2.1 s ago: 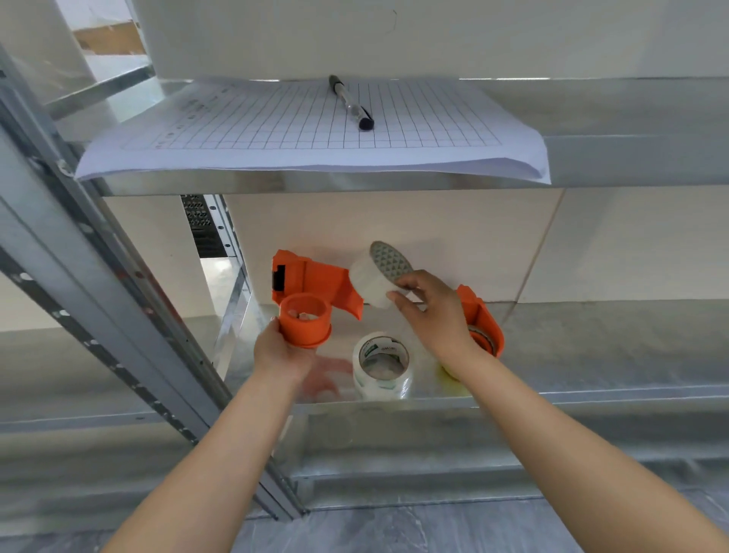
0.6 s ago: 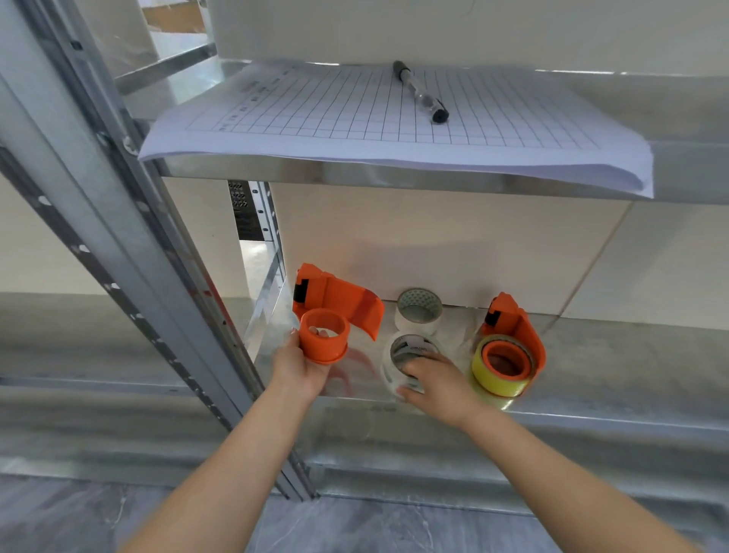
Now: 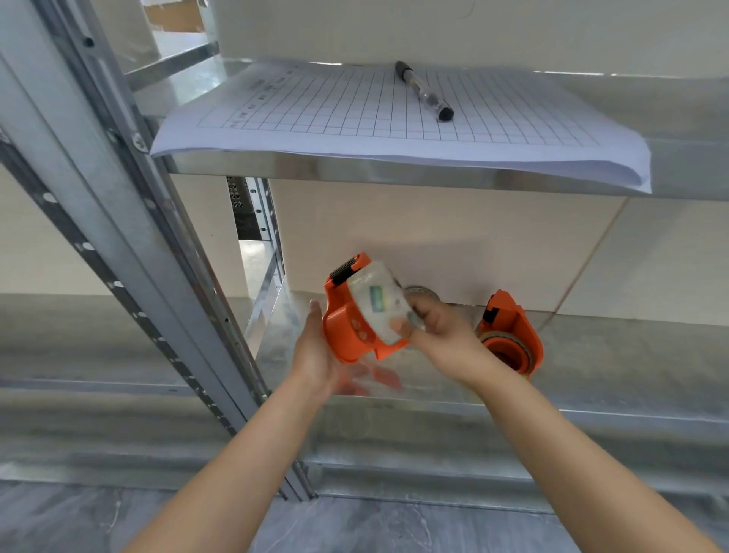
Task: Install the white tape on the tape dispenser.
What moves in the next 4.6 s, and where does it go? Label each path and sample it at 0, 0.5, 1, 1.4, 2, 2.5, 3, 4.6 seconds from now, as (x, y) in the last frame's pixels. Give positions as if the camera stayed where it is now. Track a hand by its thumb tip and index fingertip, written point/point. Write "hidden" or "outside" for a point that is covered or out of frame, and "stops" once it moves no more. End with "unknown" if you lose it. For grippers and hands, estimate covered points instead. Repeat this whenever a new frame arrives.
orange tape dispenser: (345, 314) (358, 289) (371, 296) (384, 287) (372, 307) (384, 323) (384, 331) (366, 322)
thick white tape roll with printed label: (382, 302) (363, 323) (355, 333) (368, 330) (362, 345) (366, 354) (365, 364) (354, 347)
left hand: (314, 302)/(359, 307) (332, 293)/(367, 296) (364, 328)/(360, 314) (396, 352)/(366, 320) (390, 368)/(359, 340) (391, 387)/(361, 349) (385, 394)/(364, 362) (331, 327)/(348, 344)
right hand: (391, 321)/(384, 311) (391, 360)/(378, 357) (393, 351)/(379, 340) (371, 298)/(365, 310) (370, 301)/(378, 319) (407, 251)/(396, 267) (422, 255)/(416, 270) (379, 335)/(373, 325)

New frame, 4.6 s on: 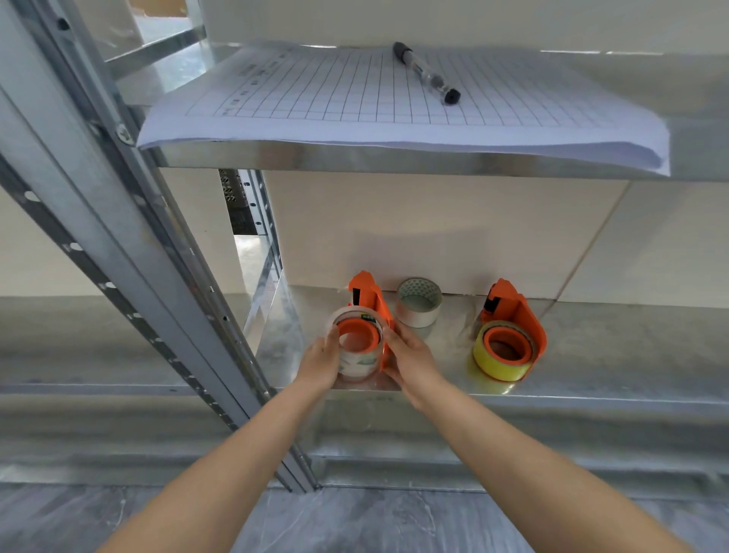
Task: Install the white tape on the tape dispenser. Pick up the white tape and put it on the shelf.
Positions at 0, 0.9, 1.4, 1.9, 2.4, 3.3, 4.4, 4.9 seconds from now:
thin white tape roll with green patterned core: (418, 302) (431, 287) (450, 275) (545, 292) outside outside outside outside
left hand: (332, 322)/(349, 338) (423, 307)/(410, 278) (442, 302)/(412, 276) (544, 318)/(510, 276) outside outside outside outside
right hand: (380, 329)/(373, 318) (432, 306)/(444, 289) (430, 310)/(445, 283) (519, 320)/(541, 295) outside outside outside outside

